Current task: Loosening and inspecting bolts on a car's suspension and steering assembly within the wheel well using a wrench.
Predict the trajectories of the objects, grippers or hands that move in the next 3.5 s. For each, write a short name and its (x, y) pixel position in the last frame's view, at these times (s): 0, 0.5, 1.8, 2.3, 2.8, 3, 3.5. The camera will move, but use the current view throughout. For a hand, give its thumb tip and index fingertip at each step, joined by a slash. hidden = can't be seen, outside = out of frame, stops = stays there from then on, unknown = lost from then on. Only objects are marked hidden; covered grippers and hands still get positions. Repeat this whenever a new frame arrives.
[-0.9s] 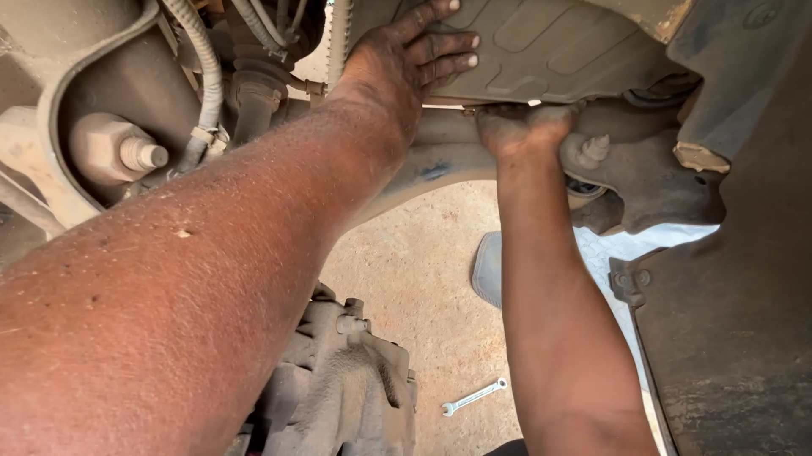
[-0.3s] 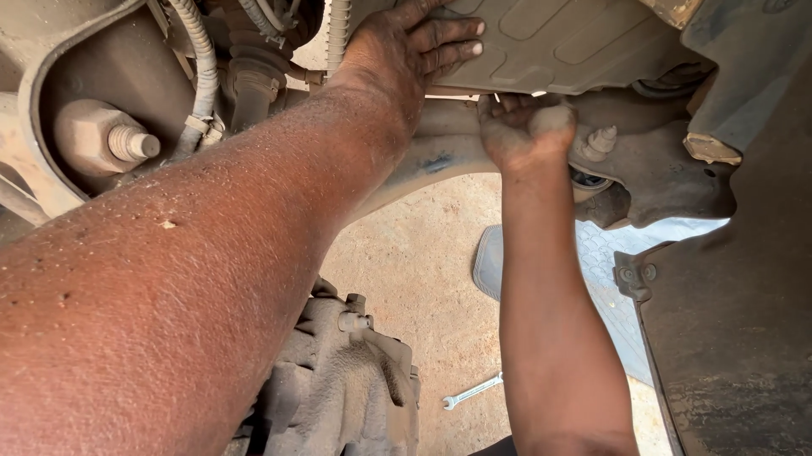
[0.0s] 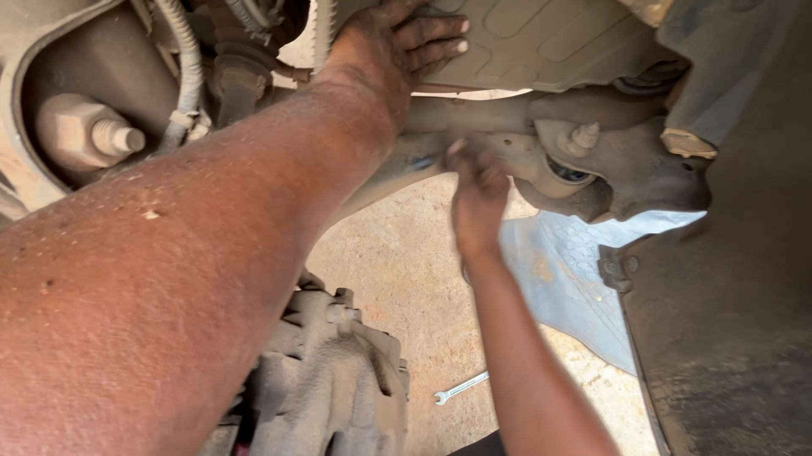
left hand: (290, 136)/(440, 69) (294, 157)/(457, 52) (275, 145)/(458, 69) (290, 173)/(456, 65) (298, 175)/(463, 66) (296, 162)/(463, 67) (313, 132)/(448, 73)
right hand: (457, 147)/(448, 155) (502, 162)/(465, 139) (490, 131)/(458, 107) (495, 135)/(458, 110) (501, 141)/(468, 114) (478, 190)/(463, 195) (466, 244)/(483, 232)

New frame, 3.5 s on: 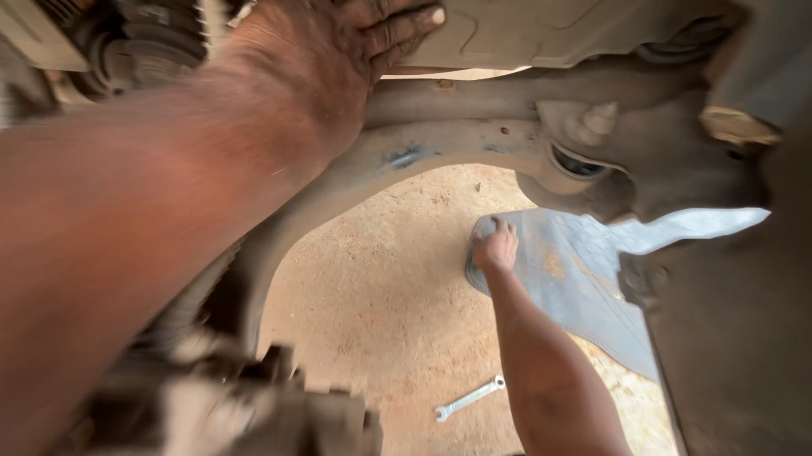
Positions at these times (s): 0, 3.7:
left hand: (254, 124)/(428, 28) outside

